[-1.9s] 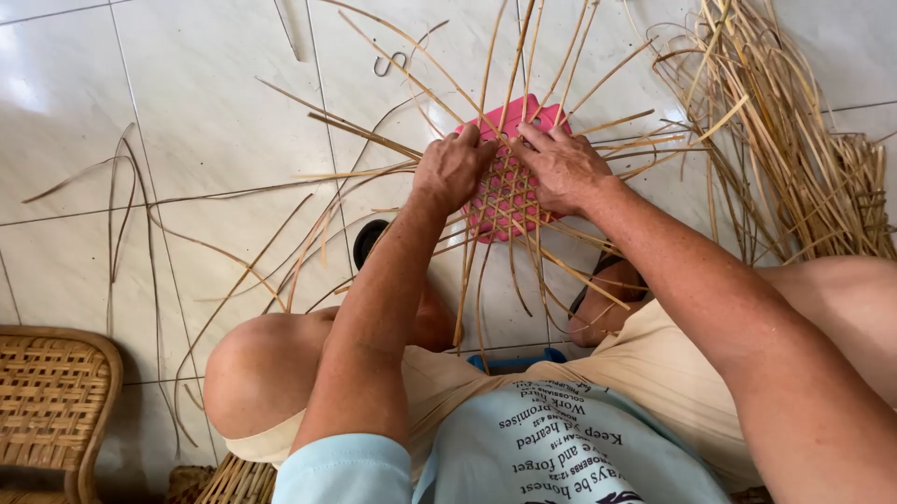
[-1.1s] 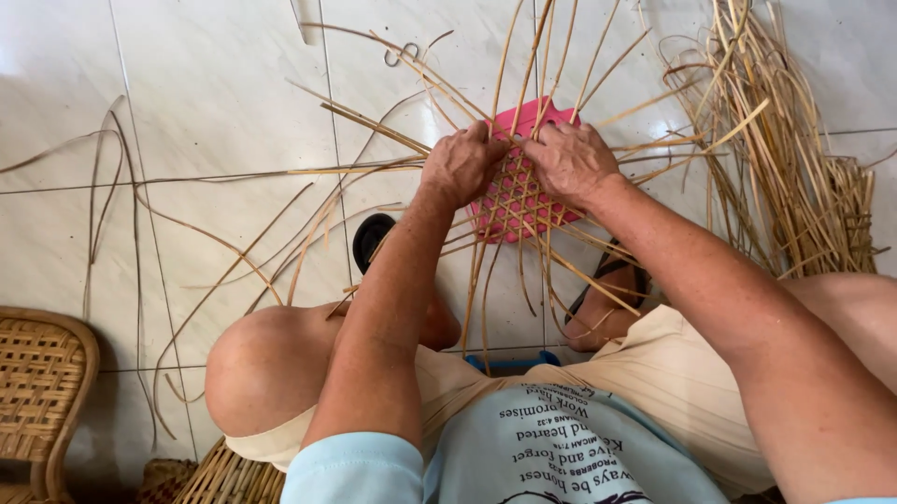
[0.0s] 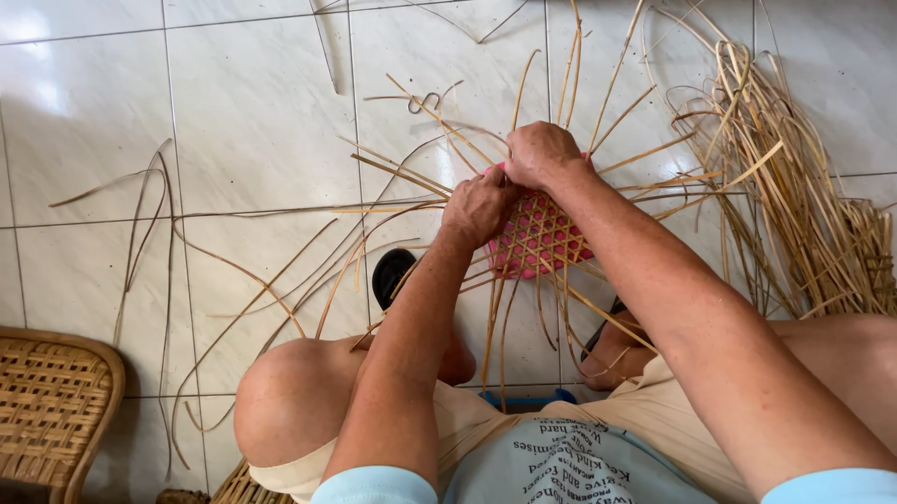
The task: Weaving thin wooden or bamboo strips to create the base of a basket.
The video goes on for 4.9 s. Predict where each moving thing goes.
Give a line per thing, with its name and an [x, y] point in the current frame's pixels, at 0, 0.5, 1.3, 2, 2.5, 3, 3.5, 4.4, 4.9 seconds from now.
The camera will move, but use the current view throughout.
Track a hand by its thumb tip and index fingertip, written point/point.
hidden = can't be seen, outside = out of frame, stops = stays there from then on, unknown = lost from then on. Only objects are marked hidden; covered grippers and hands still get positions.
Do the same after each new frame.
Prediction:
left hand: [516, 202]/[515, 195] [516, 204]/[520, 191] [520, 195]/[528, 178] [515, 202]/[521, 190] stops
right hand: [510, 156]/[517, 161] [503, 154]/[513, 153] [528, 96]/[512, 92] [514, 163]/[522, 132] [515, 141]/[526, 151] [500, 138]/[502, 142] [530, 100]/[514, 91] [536, 194]/[534, 177] [533, 200]/[533, 186]

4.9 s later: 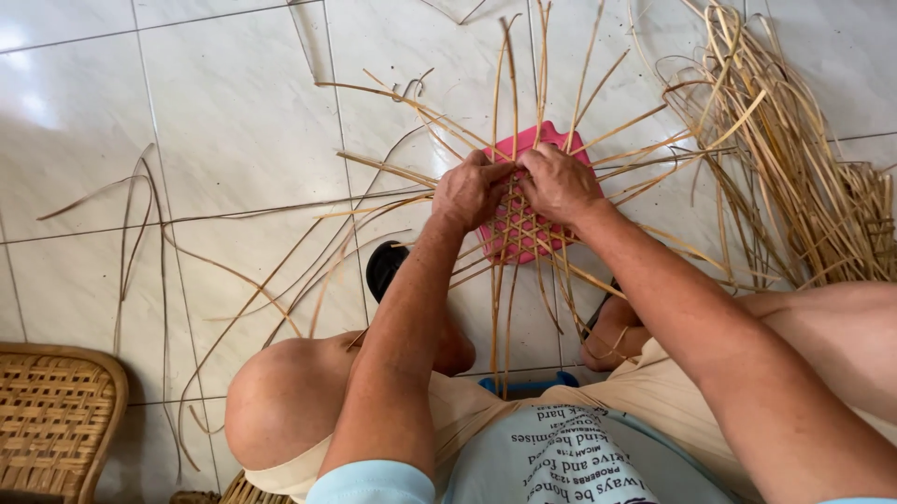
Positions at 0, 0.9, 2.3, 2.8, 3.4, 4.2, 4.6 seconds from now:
woven bamboo basket base: [521, 210] [524, 213] outside [516, 203] [514, 206] [513, 206] [520, 204]
left hand: [504, 190]/[514, 169] [498, 179]/[500, 168] [488, 25]/[510, 33] [492, 172]/[503, 164] [499, 161]/[515, 148] unknown
right hand: [522, 183]/[521, 170] [521, 186]/[523, 179] [537, 91]/[564, 54] [530, 196]/[535, 175] [533, 202]/[530, 182] stops

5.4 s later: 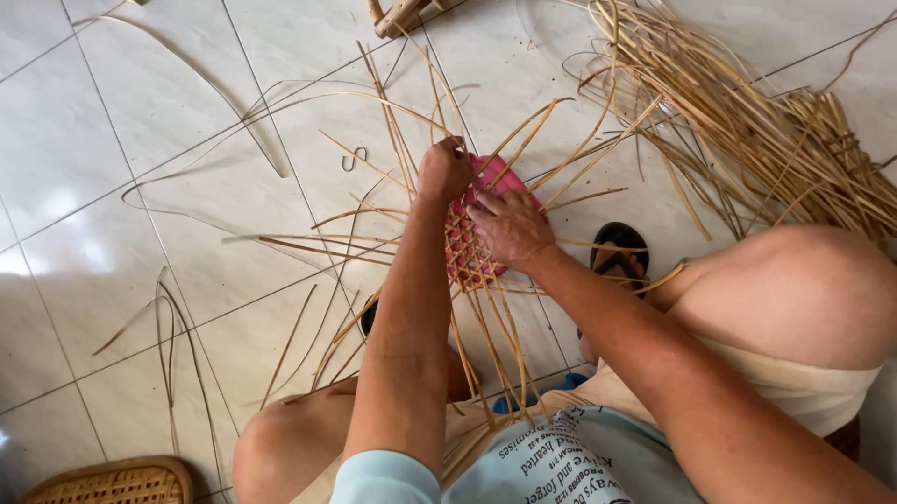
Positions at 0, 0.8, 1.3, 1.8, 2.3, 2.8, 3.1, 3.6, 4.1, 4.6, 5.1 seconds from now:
long thin bamboo strip: [273, 109] [281, 113] [230, 59] [236, 56] [262, 89] [232, 84] [246, 97] [265, 107] [263, 113] hidden hidden
left hand: [467, 157]/[468, 145] [471, 147]/[493, 131] [472, 159]/[471, 144] [519, 141]/[524, 142] [458, 140]/[456, 144] [479, 160]/[455, 136] [473, 169]/[456, 106] [445, 164]/[447, 163] [470, 167]/[456, 165] [407, 206]/[415, 208] [450, 213]/[446, 189]
right hand: [477, 228]/[466, 212] [477, 229]/[466, 210] [479, 230]/[467, 209] [475, 227]/[486, 227] [478, 227]/[467, 207] [480, 229]/[469, 205] [484, 228]/[469, 207] stops

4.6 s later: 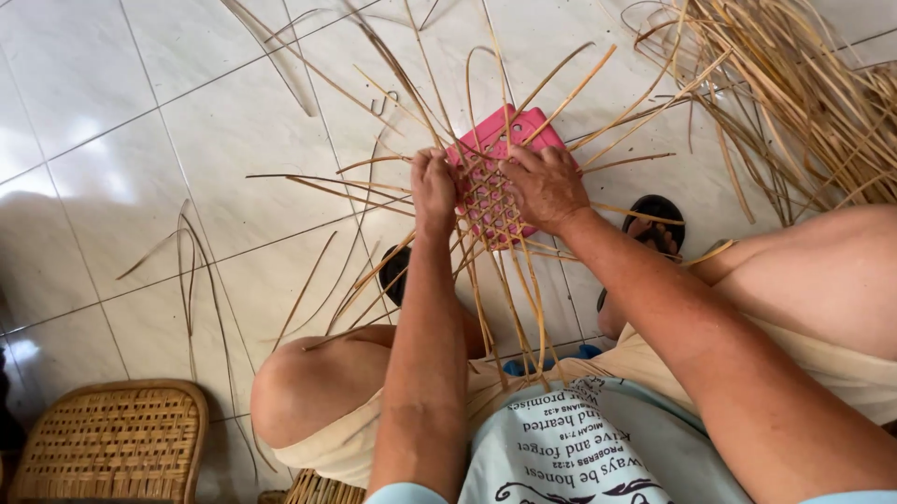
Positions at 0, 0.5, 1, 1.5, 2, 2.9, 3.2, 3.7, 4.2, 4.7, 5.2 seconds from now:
left hand: [438, 156]/[447, 159] [483, 168]/[481, 141] [482, 174]/[479, 169] [487, 171]/[483, 175] [491, 170]/[487, 172] [501, 178]/[486, 170] [505, 185]/[488, 173] [504, 182]/[491, 160] [499, 179]/[491, 144] [495, 175]/[490, 146] [493, 172]/[486, 142]
right hand: [510, 190]/[499, 167] [508, 188]/[499, 170] [508, 187]/[500, 166] [507, 188]/[499, 168] [502, 179]/[509, 168] [511, 138]/[545, 132] [512, 149]/[522, 146] [505, 173]/[489, 141] [506, 188]/[493, 165] [502, 191]/[489, 168] [499, 196]/[484, 157]

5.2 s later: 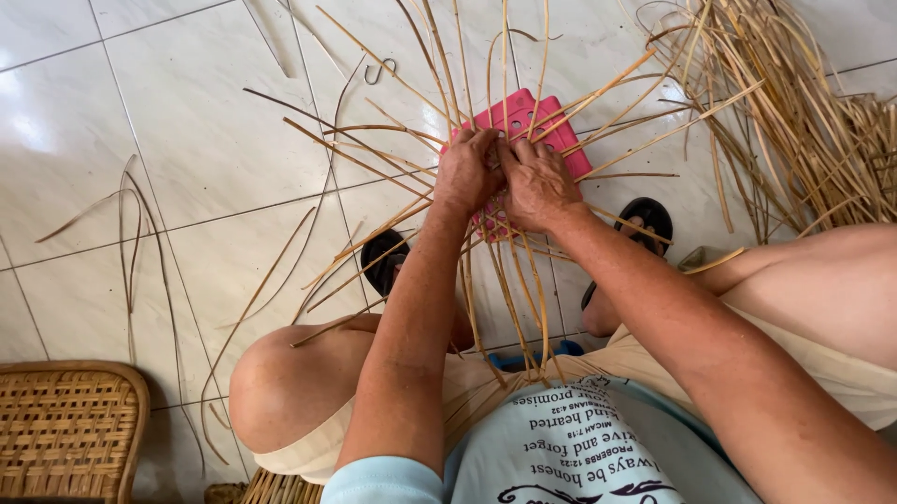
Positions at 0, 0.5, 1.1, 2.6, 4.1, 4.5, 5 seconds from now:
long thin bamboo strip: hidden hidden hidden hidden [224, 51] [159, 123] [166, 39]
left hand: [503, 165]/[497, 132] [488, 145]/[481, 132] [461, 106]/[444, 107] [506, 125]/[486, 85] [113, 67]/[129, 18] [474, 155]/[481, 150] [495, 130]/[500, 134]

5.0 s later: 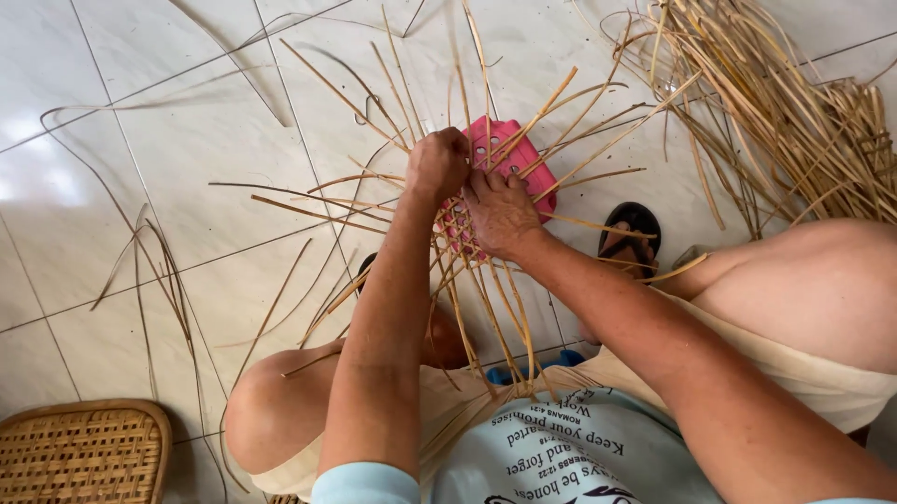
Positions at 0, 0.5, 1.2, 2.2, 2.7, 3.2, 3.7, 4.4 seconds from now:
long thin bamboo strip: [147, 105] [163, 105] [168, 102] [152, 117] [141, 128] [146, 124] [145, 111] [137, 150]
left hand: [463, 152]/[469, 154] [495, 130]/[512, 125] [522, 138]/[487, 79] [461, 200]/[465, 175] [460, 182]/[462, 177] [460, 191]/[462, 184] [455, 192]/[440, 152] [439, 175]/[437, 166]
right hand: [480, 216]/[465, 185] [480, 217]/[466, 174] [480, 214]/[473, 197] [485, 207]/[470, 192] [478, 158]/[490, 166] [479, 160]/[479, 166] [470, 200]/[450, 163] [472, 202]/[456, 166]

